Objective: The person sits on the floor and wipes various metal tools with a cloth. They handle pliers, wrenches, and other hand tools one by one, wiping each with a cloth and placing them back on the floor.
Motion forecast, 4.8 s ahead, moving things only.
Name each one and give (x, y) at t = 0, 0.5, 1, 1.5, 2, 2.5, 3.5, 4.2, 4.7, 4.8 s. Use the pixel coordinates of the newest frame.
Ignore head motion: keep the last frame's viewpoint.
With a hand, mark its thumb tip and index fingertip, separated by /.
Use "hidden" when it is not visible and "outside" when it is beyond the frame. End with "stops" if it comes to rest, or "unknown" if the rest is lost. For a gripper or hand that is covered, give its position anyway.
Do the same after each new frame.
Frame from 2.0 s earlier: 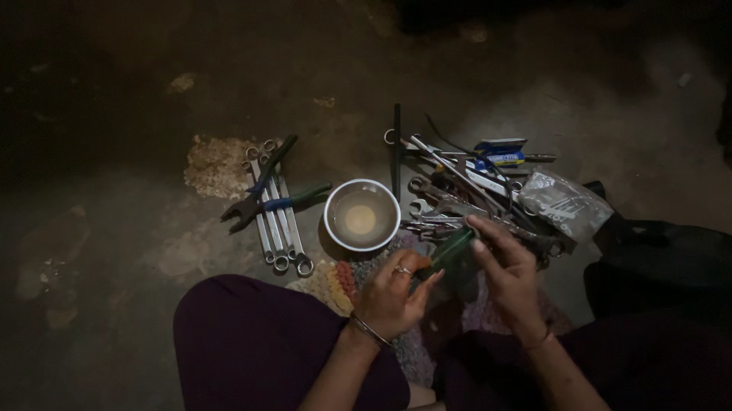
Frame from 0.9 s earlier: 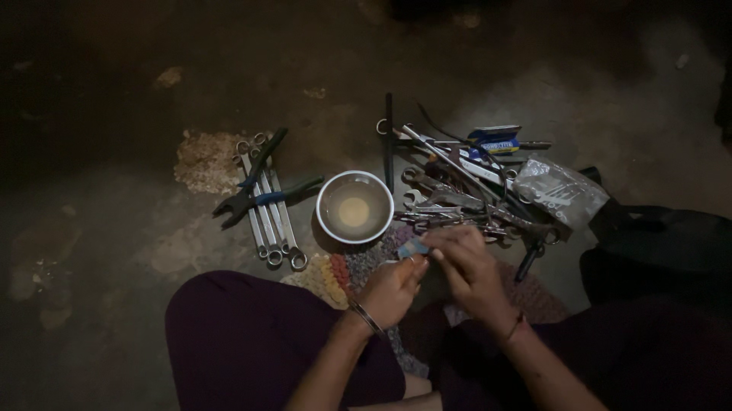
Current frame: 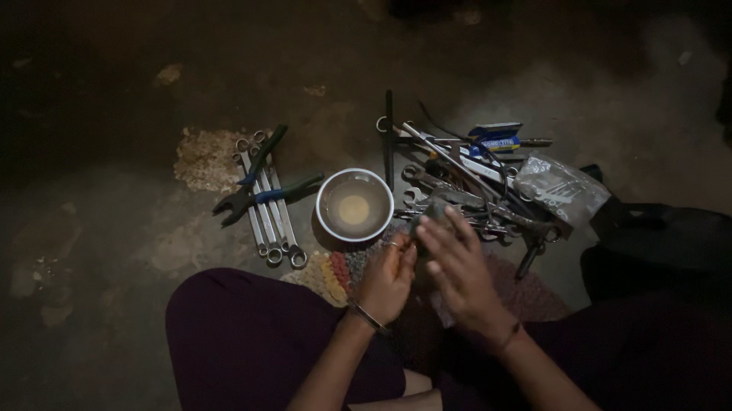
green-handled screwdriver: (421, 232) (431, 272) (424, 247) (404, 254) (415, 267) (411, 265) (405, 263) (449, 255) (442, 247) (440, 246)
dirty blue patterned cloth: (435, 280) (426, 253) (447, 274) (415, 260) (408, 257) (403, 287) (424, 293) (448, 300) (448, 292) (447, 292)
left hand: (412, 248)/(415, 244) (434, 279)/(421, 256) (425, 252)/(420, 246) (394, 241)/(400, 252) (412, 276)/(403, 289) (388, 256)/(390, 273) (400, 253)/(410, 256) (437, 256)/(432, 249) (426, 249)/(412, 230) (420, 249)/(411, 232)
right hand: (428, 260)/(417, 225) (447, 239)/(446, 255) (487, 219)/(470, 232) (438, 272)/(417, 238) (419, 247)/(429, 266) (413, 305)/(395, 252) (431, 266)/(407, 244) (456, 250)/(440, 227) (444, 249)/(436, 238) (440, 251)/(434, 238)

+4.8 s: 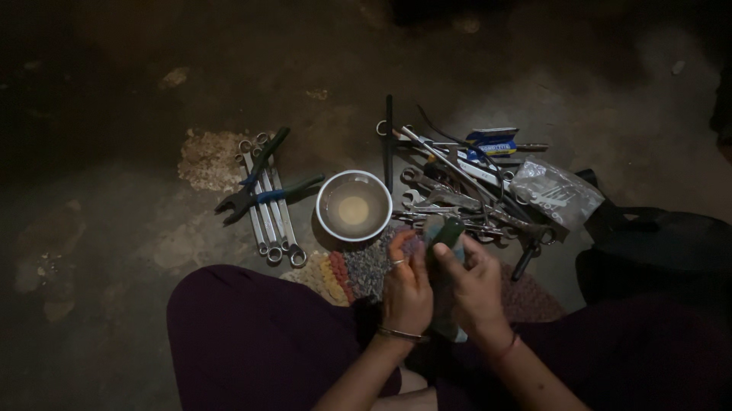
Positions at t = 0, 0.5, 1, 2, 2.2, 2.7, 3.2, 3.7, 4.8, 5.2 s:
green-handled screwdriver: (439, 245) (428, 241) (405, 240) (430, 235) (435, 245) (440, 265) (457, 245) (452, 248) (447, 245) (447, 240)
left hand: (420, 249)/(410, 232) (411, 239)/(408, 229) (393, 228)/(389, 221) (409, 235)/(413, 220) (435, 255)/(420, 238) (421, 253)/(429, 288) (425, 253)/(425, 252) (429, 263)/(431, 238) (434, 258)/(433, 271) (432, 261)/(421, 246)
right hand: (439, 251)/(434, 238) (433, 256)/(438, 227) (458, 229)/(455, 217) (452, 245)/(434, 232) (451, 247)/(443, 241) (448, 257)/(442, 252) (443, 250)/(441, 243) (447, 251)/(443, 240) (439, 260)/(438, 246) (442, 256)/(443, 246)

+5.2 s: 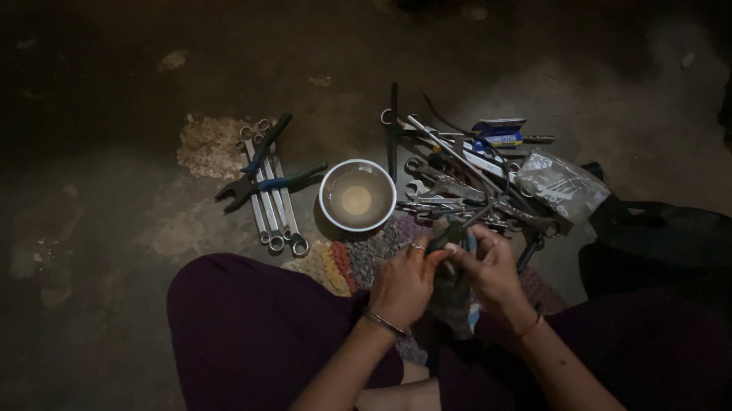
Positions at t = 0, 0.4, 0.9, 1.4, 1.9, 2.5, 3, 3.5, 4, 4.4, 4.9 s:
green-handled screwdriver: (454, 233) (446, 234) (427, 234) (429, 235) (427, 235) (428, 236) (437, 234) (443, 245) (447, 250) (434, 247) (447, 253)
dirty blue patterned cloth: (454, 291) (453, 285) (442, 285) (446, 286) (443, 286) (444, 287) (463, 273) (462, 283) (461, 285) (457, 284) (459, 291)
left hand: (439, 253)/(428, 238) (434, 246)/(431, 239) (409, 237)/(426, 240) (411, 234)/(427, 258) (409, 233)/(424, 254) (415, 241)/(426, 251) (422, 240)/(436, 255) (432, 249)/(436, 250) (436, 256)/(447, 277) (424, 238)/(426, 239) (429, 245)/(436, 283)
right hand: (449, 249)/(450, 239) (448, 246)/(445, 239) (446, 254)/(434, 223) (449, 250)/(440, 221) (443, 253)/(432, 220) (443, 245)/(430, 222) (477, 230)/(484, 216) (466, 241)/(465, 236) (463, 245)/(456, 237) (464, 244)/(459, 232) (461, 254)/(453, 242)

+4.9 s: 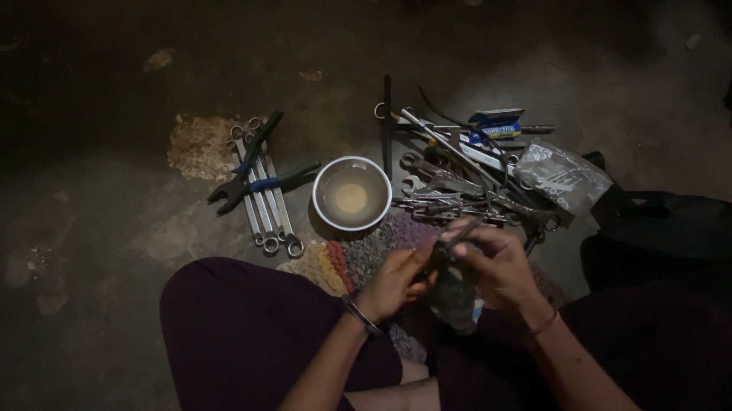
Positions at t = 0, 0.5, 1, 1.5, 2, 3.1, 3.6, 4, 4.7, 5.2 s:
green-handled screwdriver: (441, 251) (446, 251) (443, 245) (453, 241) (457, 250) (468, 248) (449, 242) (446, 229) stops
dirty blue patterned cloth: (454, 289) (457, 290) (457, 291) (465, 286) (463, 290) (443, 279) (461, 283) (459, 292) (457, 281) (459, 279)
left hand: (423, 243)/(431, 282) (430, 243)/(439, 269) (434, 247)/(427, 261) (460, 248)/(441, 269) (440, 242)/(455, 275) (459, 251)/(466, 289) (433, 237)/(448, 267) (437, 240)/(424, 233) (435, 242)/(422, 230) (438, 242)/(437, 260)
right hand: (456, 251)/(448, 240) (458, 250)/(451, 242) (455, 240)/(450, 233) (474, 209)/(463, 225) (465, 210)/(461, 226) (476, 214)/(470, 226) (467, 210)/(453, 223) (456, 222)/(449, 224) (463, 217)/(456, 214) (459, 227)/(453, 226)

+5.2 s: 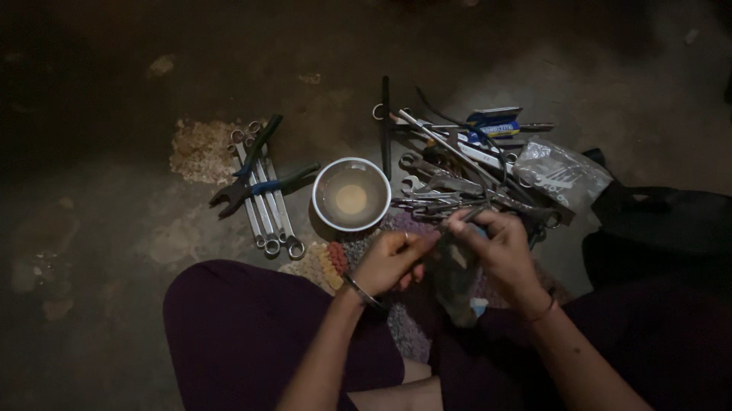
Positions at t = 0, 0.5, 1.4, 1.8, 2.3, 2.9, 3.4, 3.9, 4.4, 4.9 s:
green-handled screwdriver: (444, 232) (437, 235) (422, 220) (428, 228) (435, 230) (433, 237) (436, 236) (439, 262) (437, 246) (436, 232)
dirty blue patterned cloth: (457, 277) (458, 281) (462, 269) (455, 274) (452, 277) (463, 277) (459, 274) (456, 280) (483, 286) (473, 262)
left hand: (435, 241)/(436, 258) (436, 247)/(426, 236) (416, 231)/(420, 226) (415, 234)/(426, 233) (427, 239)/(435, 238) (417, 233)/(431, 261) (426, 233)/(435, 253) (446, 278)/(432, 292) (471, 288)/(451, 294) (415, 236)/(430, 245)
right hand: (456, 226)/(451, 224) (448, 223)/(443, 227) (480, 220)/(457, 206) (448, 240)/(442, 225) (459, 240)/(448, 220) (449, 238)/(447, 225) (455, 238)/(455, 228) (438, 230)/(431, 199) (473, 192)/(463, 190) (532, 220)/(525, 194)

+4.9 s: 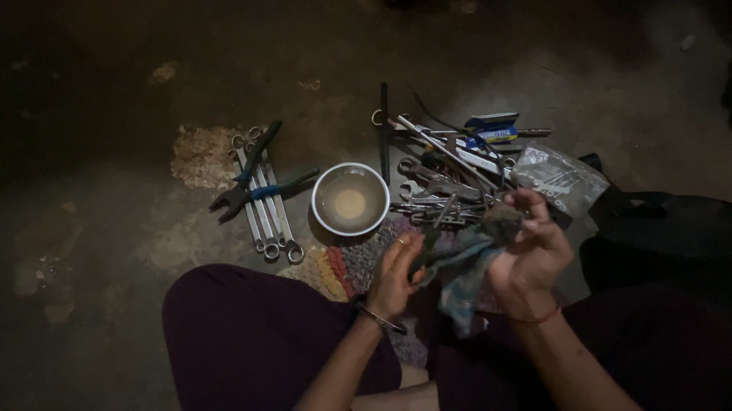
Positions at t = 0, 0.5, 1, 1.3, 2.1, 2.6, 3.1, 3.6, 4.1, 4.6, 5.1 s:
green-handled screwdriver: (432, 234) (476, 285) (450, 270) (435, 253) (436, 243) (422, 235) (425, 235) stops
dirty blue patterned cloth: (469, 265) (473, 285) (480, 268) (464, 268) (460, 276) (463, 265) (460, 269) (463, 275) stops
left hand: (412, 238)/(427, 247) (477, 291)/(469, 293) (453, 277)/(448, 286) (420, 241)/(435, 245) (436, 249)/(427, 236) (415, 236)/(420, 241) (417, 237)/(419, 242) (424, 243)/(416, 243) (424, 244)/(417, 242) (426, 245)/(418, 245) (426, 246)/(420, 247)
right hand: (527, 222)/(521, 197) (551, 198)/(504, 199) (538, 203)/(502, 191) (486, 224)/(484, 202) (472, 220)/(471, 202) (488, 202)/(488, 189) (476, 210)/(480, 186) (463, 216)/(486, 180) (463, 213)/(494, 179) stops

